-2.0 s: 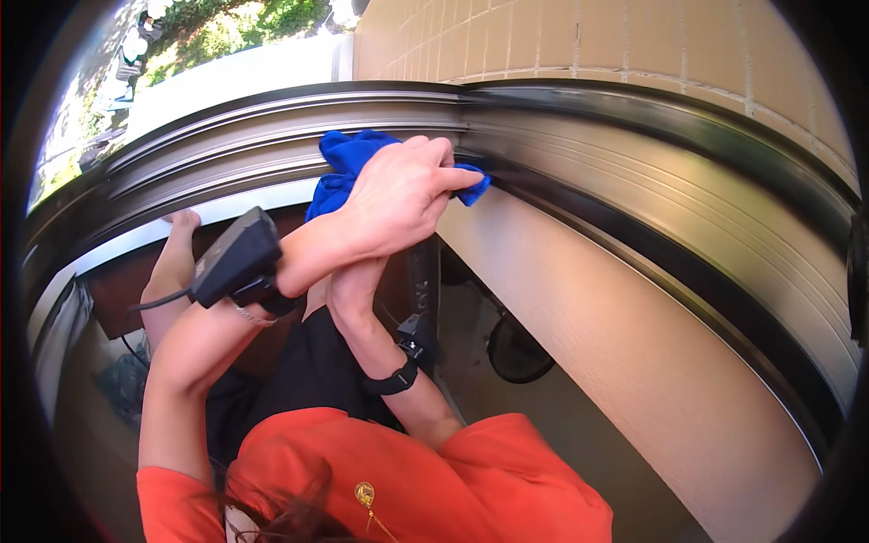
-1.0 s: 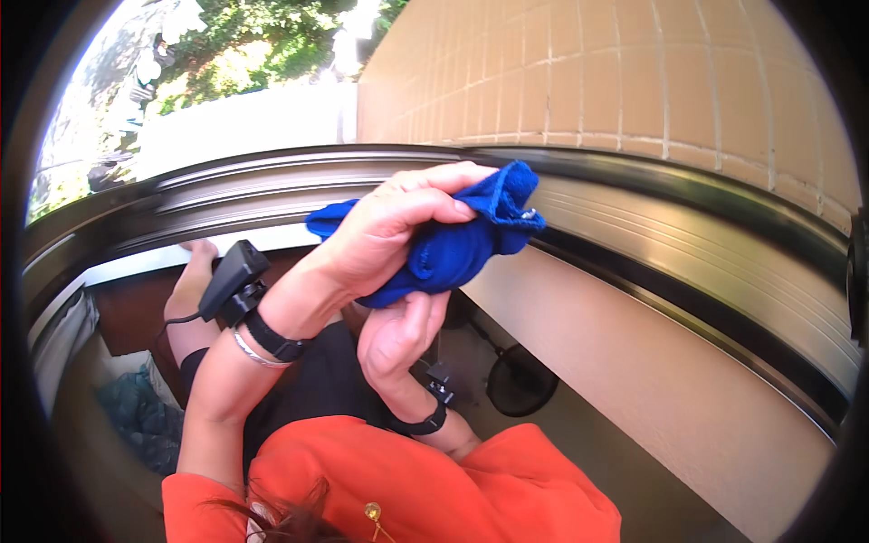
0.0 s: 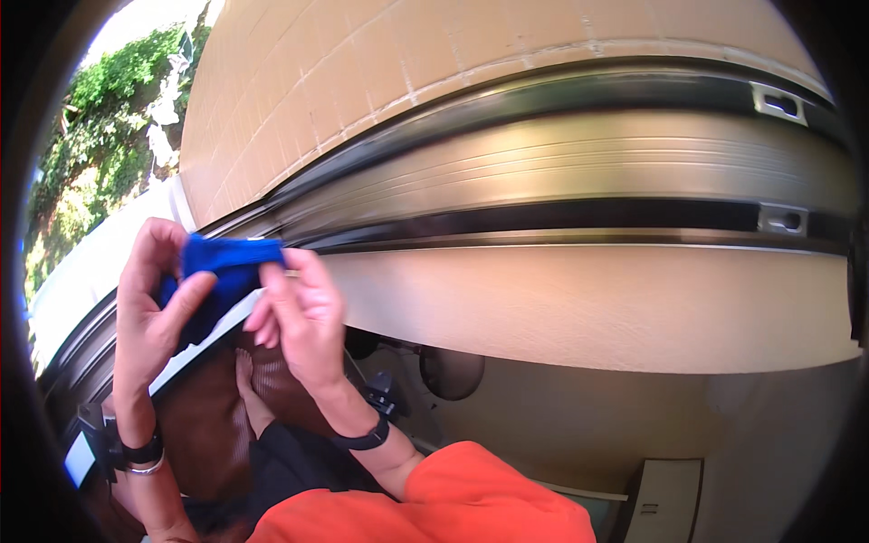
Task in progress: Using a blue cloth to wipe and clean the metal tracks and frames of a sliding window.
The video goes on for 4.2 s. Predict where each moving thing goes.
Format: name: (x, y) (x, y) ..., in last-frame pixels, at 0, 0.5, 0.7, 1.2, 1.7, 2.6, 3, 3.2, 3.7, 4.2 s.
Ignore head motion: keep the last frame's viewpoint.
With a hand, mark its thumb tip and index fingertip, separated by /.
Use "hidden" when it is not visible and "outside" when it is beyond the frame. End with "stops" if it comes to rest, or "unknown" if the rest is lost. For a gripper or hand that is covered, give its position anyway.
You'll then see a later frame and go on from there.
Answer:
blue cloth: (224, 274) (491, 221) (408, 223) (608, 240) (470, 265) hidden hidden hidden (227, 253) (236, 296)
left hand: (210, 282)/(189, 249) (286, 298)/(293, 249) (310, 300)/(300, 282) (357, 392)/(374, 345) (348, 348)/(354, 298) unknown
right hand: (271, 270)/(263, 259) (619, 159)/(740, 208) (475, 203)/(547, 180) (749, 133)/(801, 191) (622, 94)/(691, 147) unknown

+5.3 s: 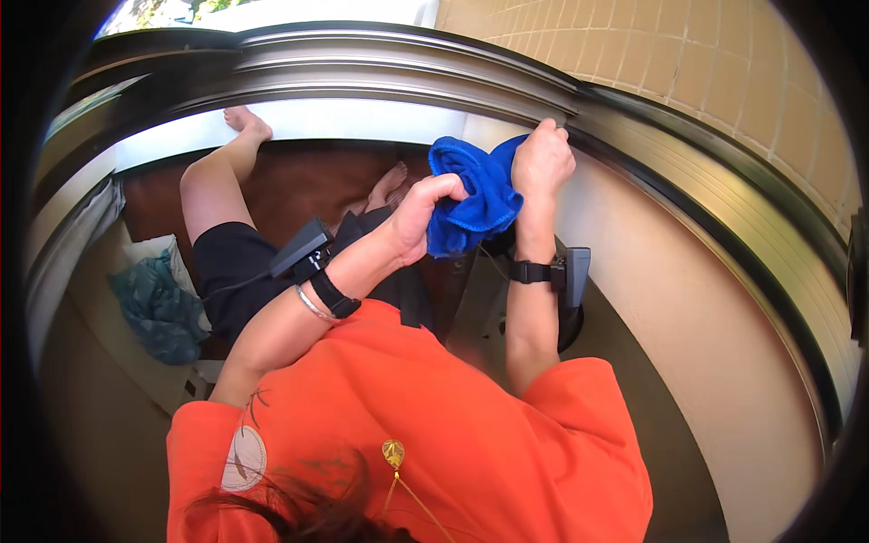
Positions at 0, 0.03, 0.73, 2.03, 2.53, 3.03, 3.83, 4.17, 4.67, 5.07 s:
blue cloth: (475, 193) (476, 193) (495, 190) (328, 186) (334, 185) (514, 205) (482, 186) (463, 190) (512, 210) (435, 197)
left hand: (463, 190)/(482, 193) (464, 188)/(482, 192) (474, 189)/(482, 193) (297, 178)/(323, 149) (309, 173)/(330, 146) (505, 204)/(524, 206) (444, 224)/(486, 204) (428, 218)/(459, 211) (495, 220)/(518, 220) (410, 193)/(434, 188)
right hand: (541, 129)/(547, 136) (542, 128)/(548, 136) (562, 136)/(560, 127) (355, 112)/(352, 104) (345, 110)/(334, 96) (549, 138)/(547, 127) (564, 83)/(556, 35) (533, 78)/(524, 24) (563, 136)/(566, 127) (481, 119)/(483, 115)

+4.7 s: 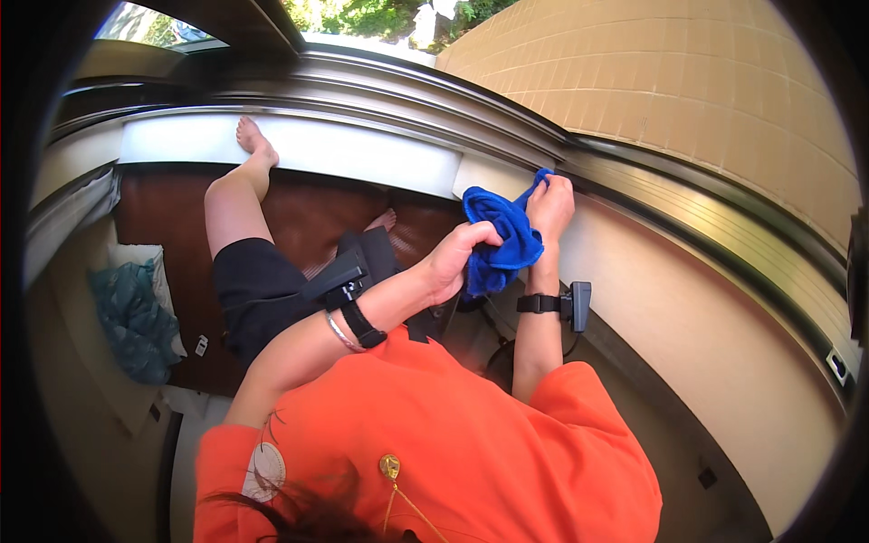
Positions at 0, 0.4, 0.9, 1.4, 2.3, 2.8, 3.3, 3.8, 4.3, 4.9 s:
blue cloth: (505, 238) (440, 223) (303, 179) (358, 256) (281, 150) (156, 105) outside outside (373, 82) (229, 74)
left hand: (497, 237)/(515, 238) (427, 212)/(446, 209) (273, 209)/(299, 173) (321, 273)/(355, 223) (253, 155)/(300, 129) (134, 106)/(144, 100) unknown
right hand: (546, 179)/(548, 172) (480, 162)/(481, 159) (321, 90)/(308, 68) (455, 161)/(426, 64) (299, 165)/(297, 138) (324, 155)/(318, 147) unknown

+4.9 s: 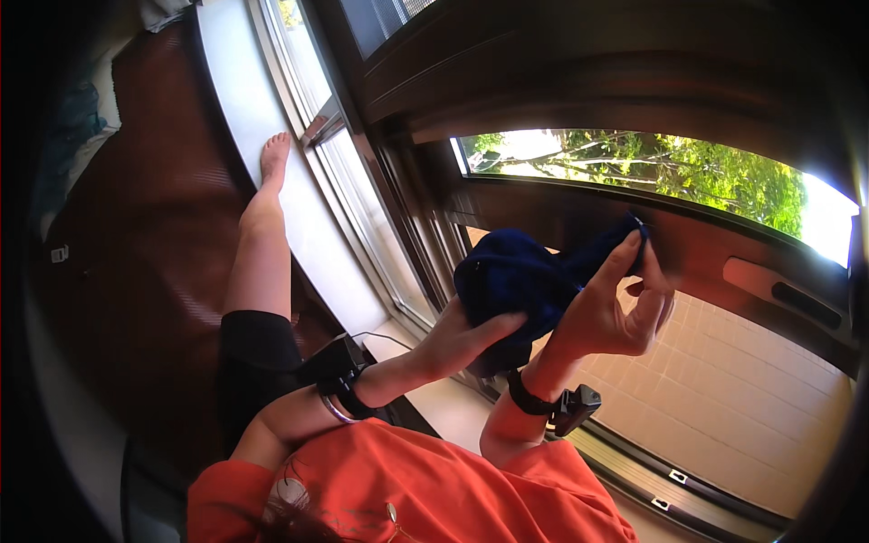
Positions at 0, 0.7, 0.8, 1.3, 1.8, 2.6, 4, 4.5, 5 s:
blue cloth: (516, 285) (498, 277) (494, 280) (420, 292) (431, 287) (455, 334) (442, 386) (431, 407) (385, 380)
left hand: (520, 319)/(523, 282) (511, 317)/(513, 287) (508, 319)/(510, 287) (438, 304)/(439, 289) (444, 309)/(444, 289) (441, 378)/(443, 362) (424, 423)/(429, 405) (391, 394)/(398, 385) (391, 370)/(397, 362)
right hand: (636, 238)/(641, 244) (597, 197)/(601, 210) (610, 200)/(614, 213) (462, 210)/(464, 221) (489, 211)/(494, 225) (581, 307)/(569, 296) (494, 386)/(508, 367) (489, 407)/(493, 394) (411, 398)/(415, 379)

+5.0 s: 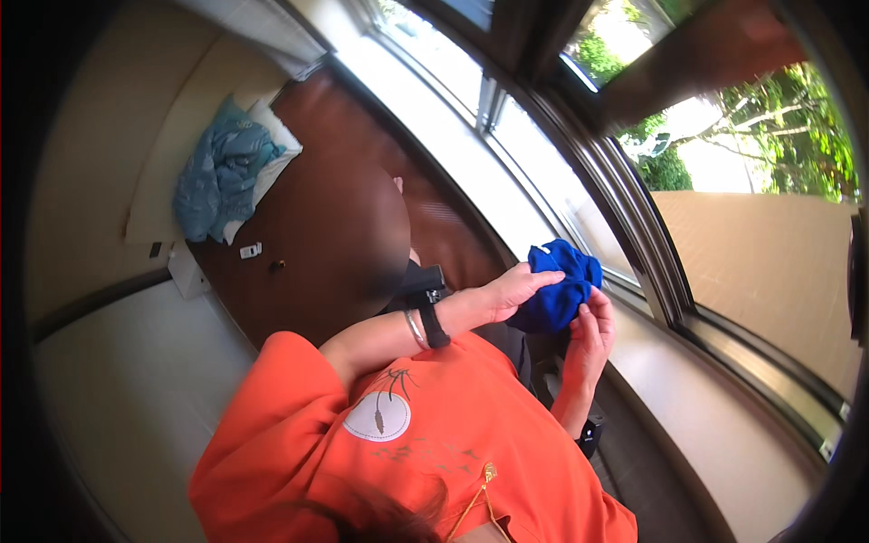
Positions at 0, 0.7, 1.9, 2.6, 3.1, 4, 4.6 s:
blue cloth: (559, 288) (386, 119) (441, 138) (494, 77) (533, 54) (551, 81) (554, 135)
left hand: (564, 275)/(572, 274) (373, 101)/(394, 107) (437, 127)/(455, 73) (499, 59)/outside (552, 40)/outside (568, 82)/outside (610, 133)/(614, 43)
right hand: (584, 307)/(589, 287) (502, 46)/(500, 34) (700, 36)/(770, 50) (698, 43)/(749, 33) (679, 27)/(728, 5) outside outside

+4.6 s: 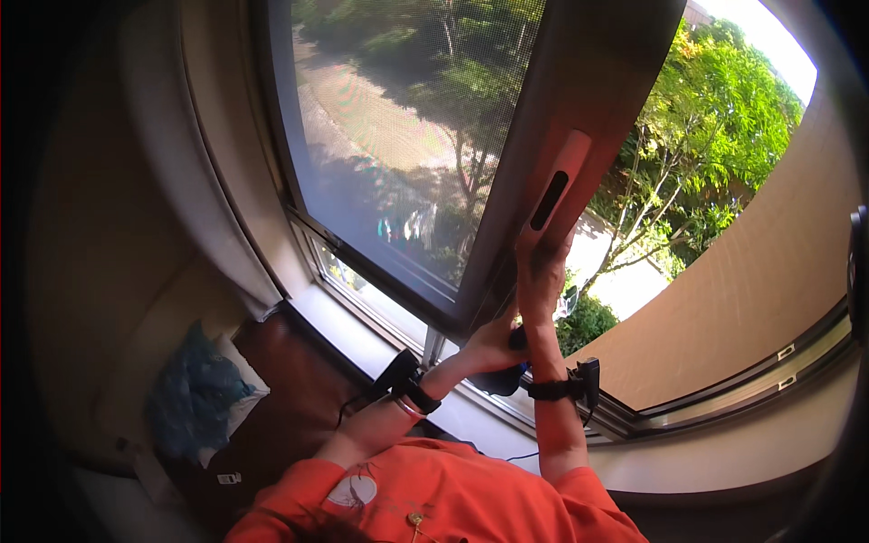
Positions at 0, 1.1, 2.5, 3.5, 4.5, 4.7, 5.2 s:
blue cloth: (500, 369) (584, 419) (721, 345) (802, 331) hidden hidden hidden
brown-framed sliding glass window sash: (604, 156) (514, 232) hidden hidden hidden hidden hidden
brown-framed sliding mesh screen: (407, 136) (432, 174) hidden hidden hidden hidden hidden
left hand: (533, 355)/(522, 291) (578, 401)/(563, 370) (710, 315)/(714, 331) (801, 326)/(803, 327) (816, 266)/(814, 271) (813, 273)/(810, 278) (801, 258)/(799, 251)
right hand: (522, 240)/(575, 220) (594, 411)/(596, 391) (740, 405)/(747, 396) (776, 362)/(787, 353) unknown

